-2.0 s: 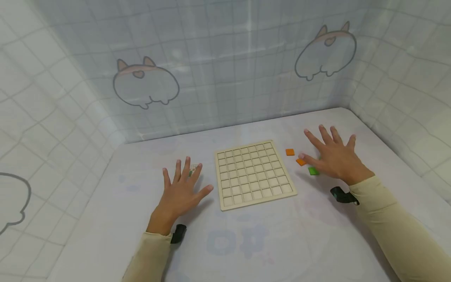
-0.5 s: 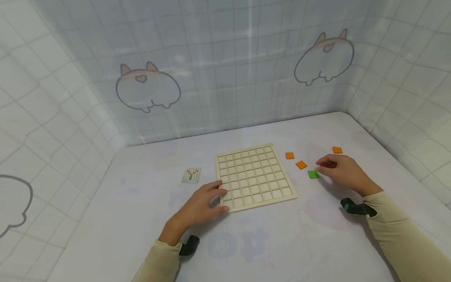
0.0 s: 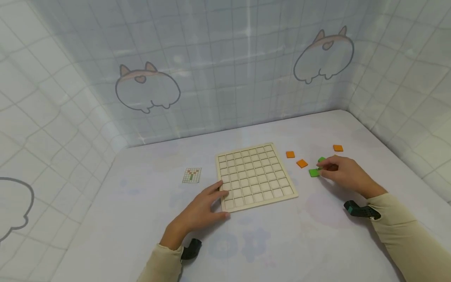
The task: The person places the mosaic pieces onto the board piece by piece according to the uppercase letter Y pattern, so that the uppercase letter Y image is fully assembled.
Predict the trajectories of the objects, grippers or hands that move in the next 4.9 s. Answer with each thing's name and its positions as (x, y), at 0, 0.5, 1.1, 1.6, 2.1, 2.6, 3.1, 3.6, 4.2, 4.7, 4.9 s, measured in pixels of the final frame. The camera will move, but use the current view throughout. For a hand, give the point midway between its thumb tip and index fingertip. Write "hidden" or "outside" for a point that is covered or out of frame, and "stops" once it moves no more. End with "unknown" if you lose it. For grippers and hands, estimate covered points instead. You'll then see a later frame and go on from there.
green square mosaic tile: (314, 173) (314, 172) (305, 166) (284, 163) (266, 171) (257, 179) (255, 183) (255, 186) stops
right hand: (314, 171) (311, 174) (300, 166) (279, 162) (260, 171) (252, 178) (250, 182) (250, 185) stops

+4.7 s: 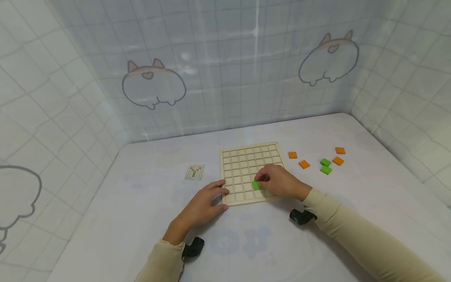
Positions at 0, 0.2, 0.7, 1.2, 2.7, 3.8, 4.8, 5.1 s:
right hand: (251, 184) (252, 184) (252, 184) (264, 175) (326, 158) (321, 161) stops

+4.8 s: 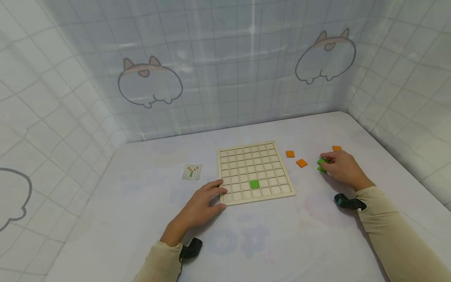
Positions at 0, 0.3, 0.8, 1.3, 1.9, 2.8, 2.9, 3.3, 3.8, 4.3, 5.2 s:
green square mosaic tile: (321, 161) (322, 161) (326, 155) (325, 153) (318, 153) (309, 156) (307, 156) (299, 160) (287, 162) (266, 161) (254, 169)
right hand: (318, 161) (316, 160) (322, 153) (321, 151) (314, 152) (304, 156) (302, 157) (294, 160) (282, 163) (261, 162) (248, 170)

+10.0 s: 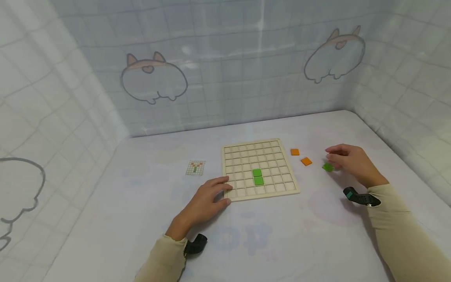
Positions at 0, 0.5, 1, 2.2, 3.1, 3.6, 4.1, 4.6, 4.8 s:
green square mosaic tile: (328, 167) (327, 167) (326, 167) (325, 158) (316, 158) (310, 160) (293, 162) (269, 160) (263, 161)
right hand: (323, 154) (322, 163) (322, 167) (319, 158) (311, 157) (305, 160) (289, 161) (266, 158) (259, 158)

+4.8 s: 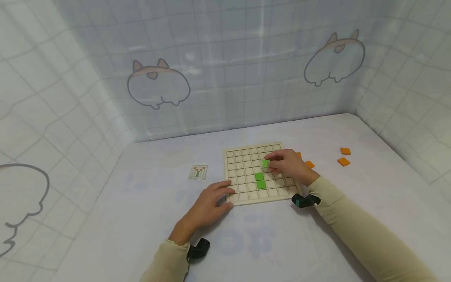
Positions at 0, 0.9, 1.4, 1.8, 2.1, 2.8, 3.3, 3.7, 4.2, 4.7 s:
green square mosaic tile: (266, 164) (259, 167) stops
right hand: (262, 161) (255, 165) (254, 165) (253, 166) (253, 166) (254, 164) (265, 159) (285, 154) (301, 150) (306, 157)

